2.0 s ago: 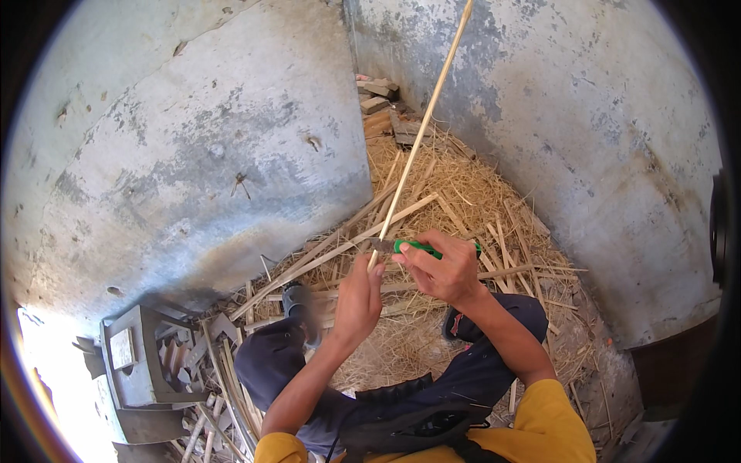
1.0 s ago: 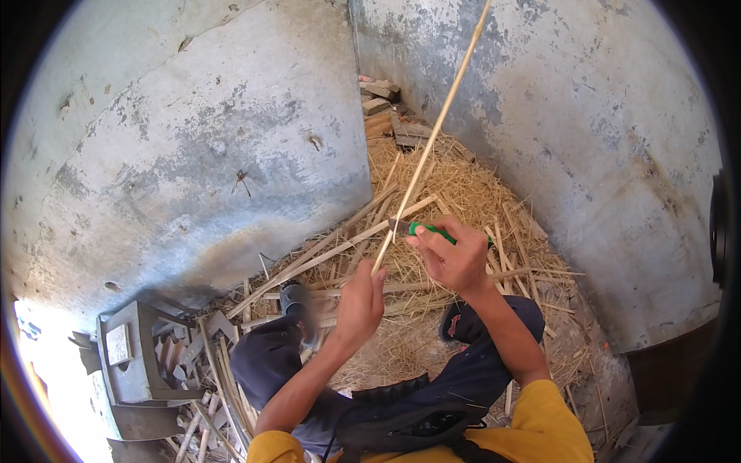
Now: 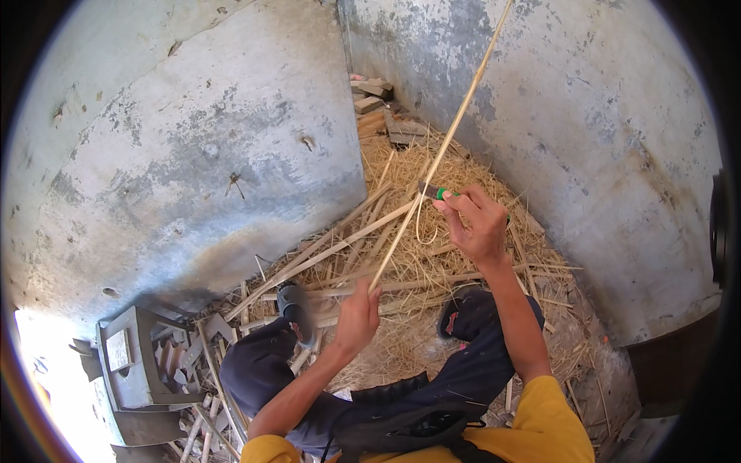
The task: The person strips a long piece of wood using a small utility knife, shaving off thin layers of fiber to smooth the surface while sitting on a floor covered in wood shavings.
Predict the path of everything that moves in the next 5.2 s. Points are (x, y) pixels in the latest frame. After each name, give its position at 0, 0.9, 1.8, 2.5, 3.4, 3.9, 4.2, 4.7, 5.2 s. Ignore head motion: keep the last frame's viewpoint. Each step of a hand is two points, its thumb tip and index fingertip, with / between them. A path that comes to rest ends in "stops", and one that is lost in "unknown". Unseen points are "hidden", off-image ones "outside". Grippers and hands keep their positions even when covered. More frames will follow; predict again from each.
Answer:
long bamboo strip: (430, 177) (449, 188) (447, 188) (426, 188) (433, 196) (415, 210) (405, 221) (387, 226) (383, 230)
green utility knife: (452, 197) (498, 169) (466, 189) (440, 220) (468, 205) (443, 228) (433, 234) (435, 231) (407, 254)
left hand: (377, 290)/(373, 280) (376, 309)/(372, 305) (384, 320)/(377, 295) (414, 266)/(418, 268) (396, 265)/(396, 281) (399, 256)/(404, 242) (378, 248)/(404, 262) (365, 245)/(390, 253) (363, 244)/(380, 250)
right hand: (440, 202)/(447, 198) (483, 160)/(489, 157) (464, 194)/(466, 172) (441, 208)/(428, 185) (447, 201)/(443, 187) (414, 228)/(413, 224) (404, 237)/(402, 235) (416, 237)/(409, 224) (398, 256)/(400, 259)

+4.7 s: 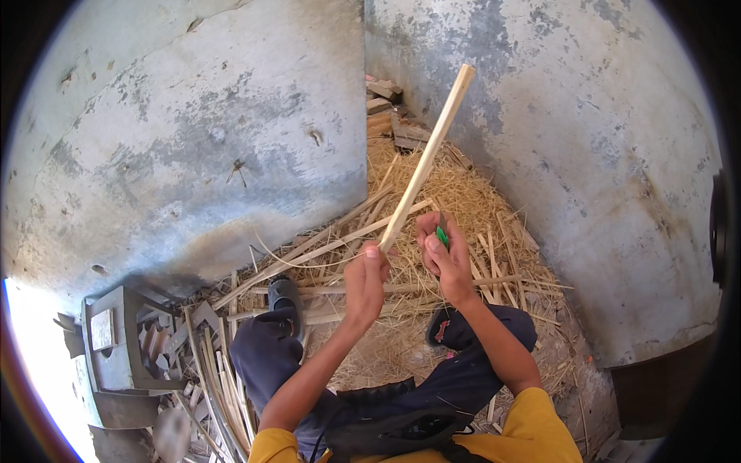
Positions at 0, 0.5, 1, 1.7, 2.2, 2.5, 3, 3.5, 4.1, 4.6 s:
long bamboo strip: (394, 229) (389, 232) (389, 235) (390, 238) (394, 238) (393, 242) (399, 245) (391, 237) (413, 240) (415, 248)
green utility knife: (442, 238) (413, 258) (409, 261) (406, 263) (409, 256) (410, 257) (414, 260) (408, 255) (453, 232) (449, 239)
left hand: (371, 246)/(394, 257) (368, 245)/(384, 252) (370, 245)/(382, 257) (370, 246)/(379, 262) (395, 262)/(387, 263) (396, 264)/(383, 259) (405, 266)/(387, 267) (379, 252)/(384, 267) (385, 251)/(403, 271) (389, 254)/(408, 276)
right hand: (423, 242)/(417, 229) (404, 260)/(404, 263) (399, 264)/(405, 265) (396, 266)/(401, 264) (400, 258)/(407, 256) (403, 261)/(411, 254) (410, 262)/(419, 258) (399, 256)/(394, 257) (436, 216)/(427, 220) (432, 221)/(426, 232)

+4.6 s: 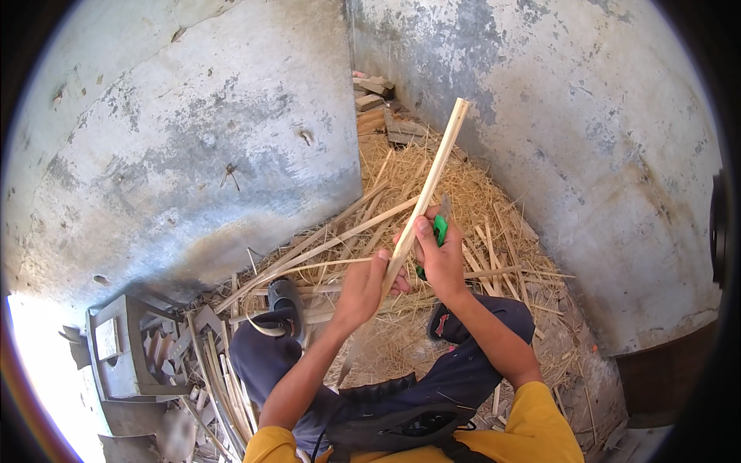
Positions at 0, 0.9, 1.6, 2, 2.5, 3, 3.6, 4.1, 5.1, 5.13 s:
long bamboo strip: (405, 243) (433, 237) (445, 216) (399, 192) (441, 196) (384, 187) (395, 193) (396, 195) (437, 215) (438, 217)
green utility knife: (439, 233) (473, 220) (534, 200) (437, 227) (476, 206) (425, 245) (409, 248) (410, 248) (485, 191) (487, 191)
left hand: (380, 250)/(401, 271) (391, 282)/(388, 289) (388, 266)/(389, 277) (382, 256)/(397, 269) (393, 273)/(392, 280) (374, 259)/(378, 275) (369, 261)/(376, 290) (366, 259)/(370, 296) (386, 301)/(377, 328) (385, 306)/(376, 333)
right hand: (421, 215)/(416, 226) (459, 198)/(448, 202) (554, 165)/(538, 153) (408, 222)/(403, 206) (447, 188)/(445, 177) (409, 252)/(419, 234) (401, 260)/(406, 244) (400, 258)/(405, 242) (460, 191)/(464, 183) (463, 189)/(467, 181)

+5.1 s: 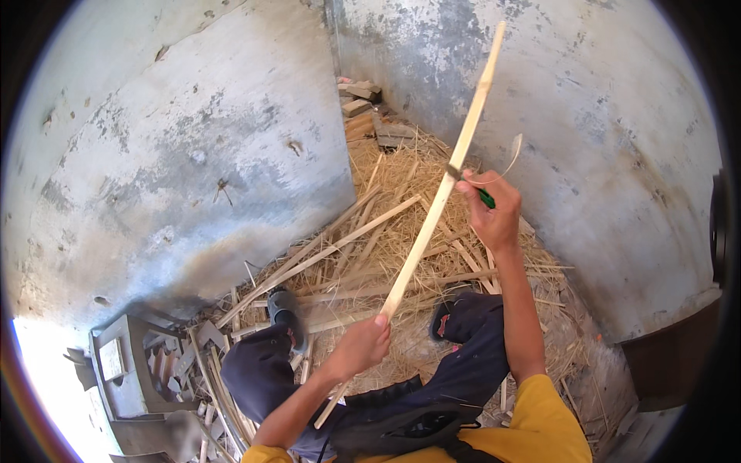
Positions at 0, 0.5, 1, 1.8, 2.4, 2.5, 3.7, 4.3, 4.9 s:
long bamboo strip: (431, 221) (426, 248) (409, 256) (396, 240) (418, 249) (418, 249) (365, 238) (359, 232) (362, 238)
green utility knife: (478, 191) (490, 175) (469, 177) (505, 177) (503, 178) (503, 178) (475, 204) (402, 291) (389, 300)
left hand: (384, 312)/(376, 340) (363, 362)/(357, 387) (352, 378)/(349, 401) (349, 366)/(347, 383) (355, 373)/(352, 380) (355, 373)/(352, 380) (337, 356)/(342, 380) (353, 329)/(357, 331) (352, 329)/(361, 344)
right hand: (454, 191)/(458, 183) (470, 170)/(475, 170) (456, 170)/(463, 168) (484, 164)/(489, 151) (476, 166)/(476, 164) (475, 166)/(475, 164) (454, 213)/(466, 181) (388, 304)/(388, 285) (382, 315)/(380, 303)

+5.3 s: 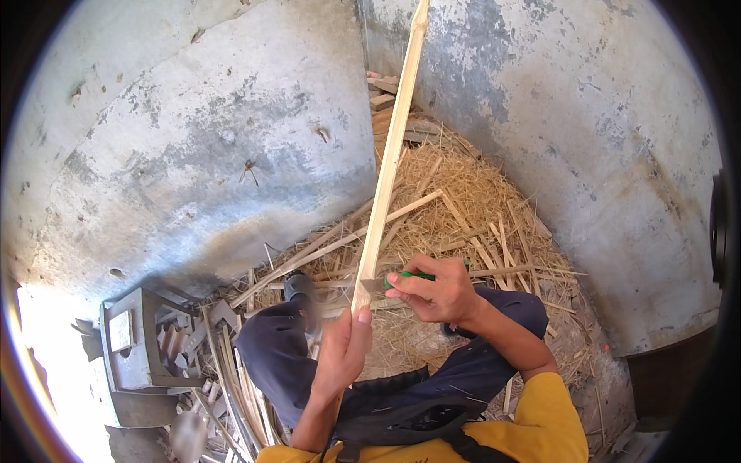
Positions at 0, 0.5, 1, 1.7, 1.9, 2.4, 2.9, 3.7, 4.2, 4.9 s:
long bamboo strip: (377, 220) (377, 222) (385, 229) (388, 236) (385, 241) (379, 251) (379, 234) (372, 222) (367, 220) (365, 225)
green utility knife: (405, 279) (412, 279) (418, 263) (423, 234) (422, 227) (498, 174) (435, 231) (409, 267) (403, 282) (403, 281)
left hand: (364, 312)/(371, 327) (362, 317)/(369, 334) (362, 328)/(365, 348) (355, 349)/(354, 373) (352, 354)/(352, 376) (346, 376)/(345, 393) (360, 331)/(364, 341) (357, 311)/(367, 316) (354, 306)/(365, 314) (351, 314)/(361, 328)
right hand: (390, 296)/(391, 282) (389, 295)/(388, 280) (398, 276)/(401, 262) (416, 244)/(415, 231) (416, 235)/(416, 224) (483, 168)/(487, 169) (409, 235)/(404, 219) (394, 278)/(398, 256) (383, 296)/(384, 274) (380, 295)/(382, 274)

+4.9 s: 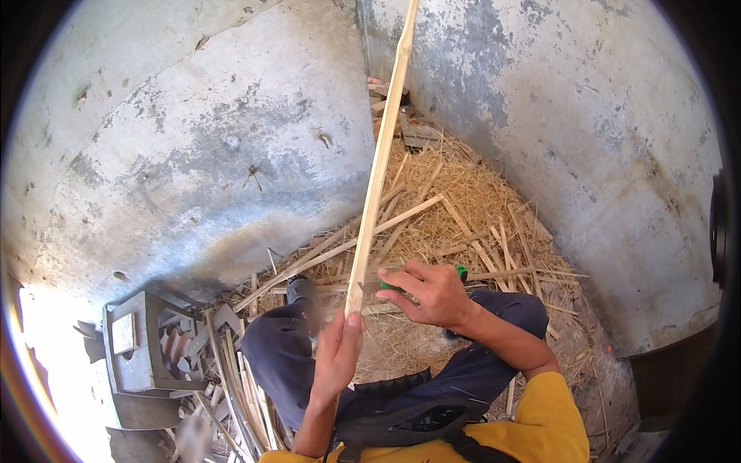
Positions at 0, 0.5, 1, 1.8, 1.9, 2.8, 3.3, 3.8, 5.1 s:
long bamboo strip: (367, 228) (367, 232) (380, 242) (372, 249) (371, 249) (374, 252) (375, 255) (355, 240) (357, 232)
green utility knife: (404, 282) (404, 279) (425, 246) (416, 242) (415, 242) (409, 243) (428, 207) (466, 248) (378, 304)
left hand: (354, 315)/(363, 329) (353, 325)/(362, 338) (356, 339)/(362, 352) (350, 351)/(356, 366) (350, 352)/(356, 367) (350, 352)/(356, 369) (344, 364)/(348, 381) (333, 353)/(333, 371) (348, 321)/(352, 345)
right hand: (382, 296)/(383, 275) (383, 291)/(385, 270) (401, 257)/(405, 239) (395, 249)/(400, 234) (393, 250)/(398, 236) (395, 250)/(396, 236) (426, 214)/(427, 206) (438, 267)/(444, 257) (371, 315)/(375, 305)

